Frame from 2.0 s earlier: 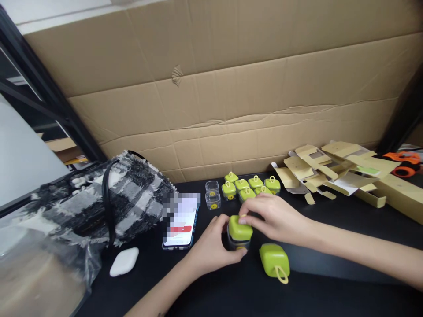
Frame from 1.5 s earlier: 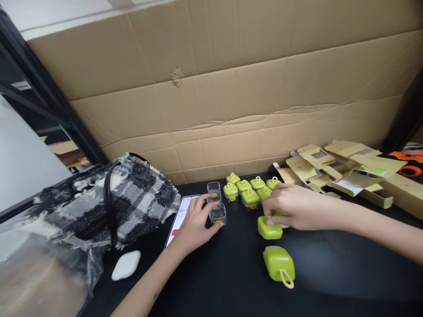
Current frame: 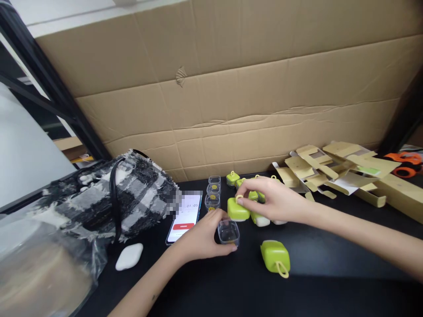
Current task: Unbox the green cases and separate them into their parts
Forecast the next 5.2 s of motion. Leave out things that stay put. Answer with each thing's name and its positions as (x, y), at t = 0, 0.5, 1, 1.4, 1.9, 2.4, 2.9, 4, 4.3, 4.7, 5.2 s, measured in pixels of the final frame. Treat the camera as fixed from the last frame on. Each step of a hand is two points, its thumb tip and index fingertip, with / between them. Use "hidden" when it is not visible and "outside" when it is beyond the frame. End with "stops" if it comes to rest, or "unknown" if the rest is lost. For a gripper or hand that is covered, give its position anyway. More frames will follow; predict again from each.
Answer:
green case lid with roller: (260, 218) (260, 218) (274, 220) (273, 213) stops
green case lid with roller: (285, 216) (291, 217) (298, 219) (297, 215) stops
green case lid with loop: (238, 209) (247, 218) (255, 214) (253, 209) stops
green case lid with roller: (233, 178) (233, 178) (233, 178) (233, 178) (223, 176) (230, 222) (271, 227) (266, 228) stops
green case lid with roller: (242, 184) (242, 184) (242, 184) (242, 184) (242, 184) (242, 184) (242, 184) (235, 174) (233, 202) (260, 159) (276, 177)
clear plastic cover: (228, 232) (212, 214) (210, 210) stops
clear plastic cover: hidden hidden hidden (232, 184) (218, 180) (217, 240) (206, 233) (206, 228) stops
clear plastic cover: hidden hidden hidden hidden hidden hidden hidden (234, 181) (230, 212) (227, 172) hidden
left hand: (232, 248)/(232, 222) (215, 224)/(216, 201) (212, 220)/(217, 202) (214, 221)/(215, 195) (219, 211)/(218, 188) (221, 262)/(221, 229) (205, 246)/(209, 224) (221, 200)/(217, 185) (240, 216)/(233, 191) (231, 181)/(231, 165) unknown
right hand: (239, 203)/(239, 205) (251, 211)/(254, 215) (249, 206)/(251, 206) (229, 173)/(228, 168) (225, 172)/(224, 172) (232, 212)/(234, 217) (269, 219)/(269, 227) (236, 168)/(236, 169) (235, 196)/(234, 197) (265, 152)/(265, 154) (273, 168)/(274, 170)

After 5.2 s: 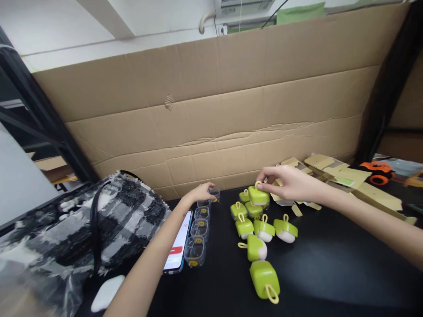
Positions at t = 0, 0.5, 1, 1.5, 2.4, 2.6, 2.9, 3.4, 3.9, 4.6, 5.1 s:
green case lid with roller: (258, 195) (273, 213) (269, 215) stops
green case lid with roller: (239, 210) (239, 211) (228, 203) (231, 183) (237, 209) stops
green case lid with roller: (245, 196) (245, 196) (245, 196) (245, 196) (245, 196) (245, 196) (245, 196) (246, 195) (226, 203) (230, 186) (248, 191)
clear plastic cover: (236, 217) (234, 217) (225, 210) (220, 199) (217, 201) (217, 202) (216, 202) (214, 203) hidden hidden hidden
clear plastic cover: hidden hidden hidden hidden hidden hidden hidden (245, 201) (217, 202) (218, 211) (216, 213)
right hand: (257, 185)/(258, 187) (265, 202)/(263, 205) (229, 196)/(228, 197) (234, 174)/(235, 177) (237, 203)/(236, 208) (240, 205)/(240, 210) (243, 189)/(236, 191) (244, 190)/(246, 191) (225, 195)/(226, 196) (233, 177)/(236, 180) (248, 185)/(249, 188)

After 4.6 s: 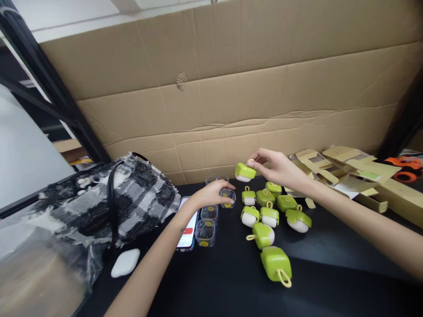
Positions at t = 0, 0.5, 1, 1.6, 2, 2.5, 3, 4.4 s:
green case lid with roller: (263, 234) (263, 234) (263, 234) (275, 233) (256, 196) (254, 194) (253, 198) (317, 256)
green case lid with roller: (245, 172) (259, 180) (259, 186) stops
green case lid with roller: (265, 197) (265, 197) (265, 197) (265, 197) hidden hidden hidden (254, 190)
left hand: (233, 202)/(235, 190) (230, 208)/(232, 196) (245, 210)/(251, 205) (251, 206)/(256, 206) (269, 222)/(265, 186) (259, 212)/(256, 176) (257, 215)/(256, 183) (247, 201)/(246, 184)
right hand: (248, 163)/(250, 166) (259, 174)/(260, 177) (265, 208)/(258, 209) (278, 239)/(268, 238) (268, 205)/(269, 191) (265, 188)/(263, 187) (261, 189)/(263, 190) (254, 181)/(253, 183)

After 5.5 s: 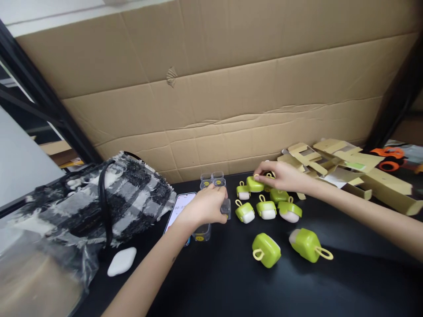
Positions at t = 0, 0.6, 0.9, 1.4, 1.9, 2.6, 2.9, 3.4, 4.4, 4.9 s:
green case lid with roller: (255, 183) (264, 192) (260, 189) stops
green case lid with loop: (267, 183) (267, 183) (267, 183) (259, 166) (252, 181) (313, 192) (291, 213) (255, 245) (257, 182) (300, 202)
clear plastic cover: hidden hidden hidden (256, 174) (222, 215) (219, 223) stops
white roller: hidden hidden hidden hidden (245, 192) (310, 202) (284, 227) (248, 254) (243, 235) (225, 250)
left hand: (224, 219)/(227, 203) (222, 219)/(230, 204) (220, 215)/(229, 202) (240, 199)/(235, 178) (226, 228)/(230, 205) (216, 234)/(222, 212) (236, 209)/(245, 204) (245, 233)/(246, 234) (255, 252)/(250, 224) (219, 262)/(230, 247)
right hand: (255, 176)/(256, 179) (262, 189)/(264, 192) (266, 174)/(263, 174) (261, 164)/(260, 165) (254, 174)/(254, 177) (317, 184)/(315, 186) (297, 200)/(292, 203) (256, 265)/(240, 228) (259, 187)/(251, 171) (304, 211)/(295, 190)

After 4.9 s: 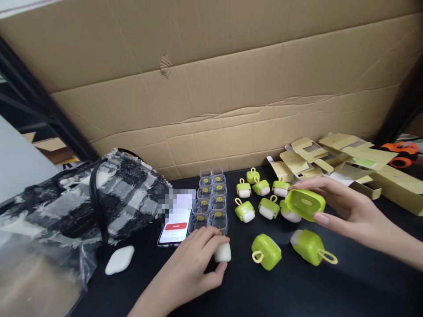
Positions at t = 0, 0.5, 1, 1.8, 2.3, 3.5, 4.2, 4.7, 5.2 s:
green case lid with loop: (266, 252) (271, 256) (253, 230) (271, 259) (287, 285) (251, 240) stops
green case lid with loop: (245, 211) (245, 211) (245, 211) (245, 211) (245, 211) (242, 211) (268, 256) (278, 292) (277, 296)
green case lid with loop: (305, 204) (303, 232) (274, 233) (272, 230) stops
white roller: hidden hidden (256, 248) (261, 268) (278, 299) hidden (203, 254) stops
white roller: (248, 216) (248, 216) (248, 216) (248, 216) (248, 216) hidden (266, 270) (265, 298) (263, 301)
left hand: (217, 264)/(228, 248) (272, 284)/(269, 252) (258, 232)/(247, 227) (290, 281)/(260, 247) outside/(271, 228) (218, 266)/(232, 253) (260, 241)/(270, 243) outside/(266, 271) outside/(279, 270)
right hand: (309, 214)/(299, 191) (310, 250)/(291, 233) (276, 243)/(259, 224) (286, 275)/(263, 250) (299, 315)/(271, 281) (237, 219)/(238, 203) (281, 283)/(261, 247) (294, 313)/(259, 297) outside/(259, 304)

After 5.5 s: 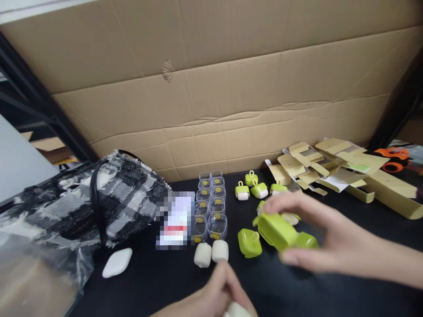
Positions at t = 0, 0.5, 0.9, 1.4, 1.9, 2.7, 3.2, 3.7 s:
green case lid with loop: (250, 242) (250, 242) (250, 242) (258, 267) (275, 278) (250, 207) stops
green case lid with loop: (276, 231) (241, 210) (246, 212) (246, 212) (246, 212) (239, 198) (235, 196) (235, 196)
green case lid with roller: (242, 192) (242, 192) (242, 191) (240, 230) (241, 239) (276, 193) (266, 267) (268, 272)
white roller: (237, 311) (185, 260) stops
left hand: (240, 289)/(239, 304) (179, 270)/(191, 252) (179, 264)/(190, 239) (248, 244)/(244, 238) (278, 300)/(275, 275) (243, 212)/(250, 204) (254, 240)/(265, 259) (292, 301)/(272, 258)
right hand: (279, 255)/(265, 219) (242, 213)/(237, 203) (238, 198)/(233, 193) (244, 205)/(237, 200) (248, 253)/(235, 233) (283, 207)/(288, 190) (284, 271)/(262, 254) (288, 299)/(263, 281)

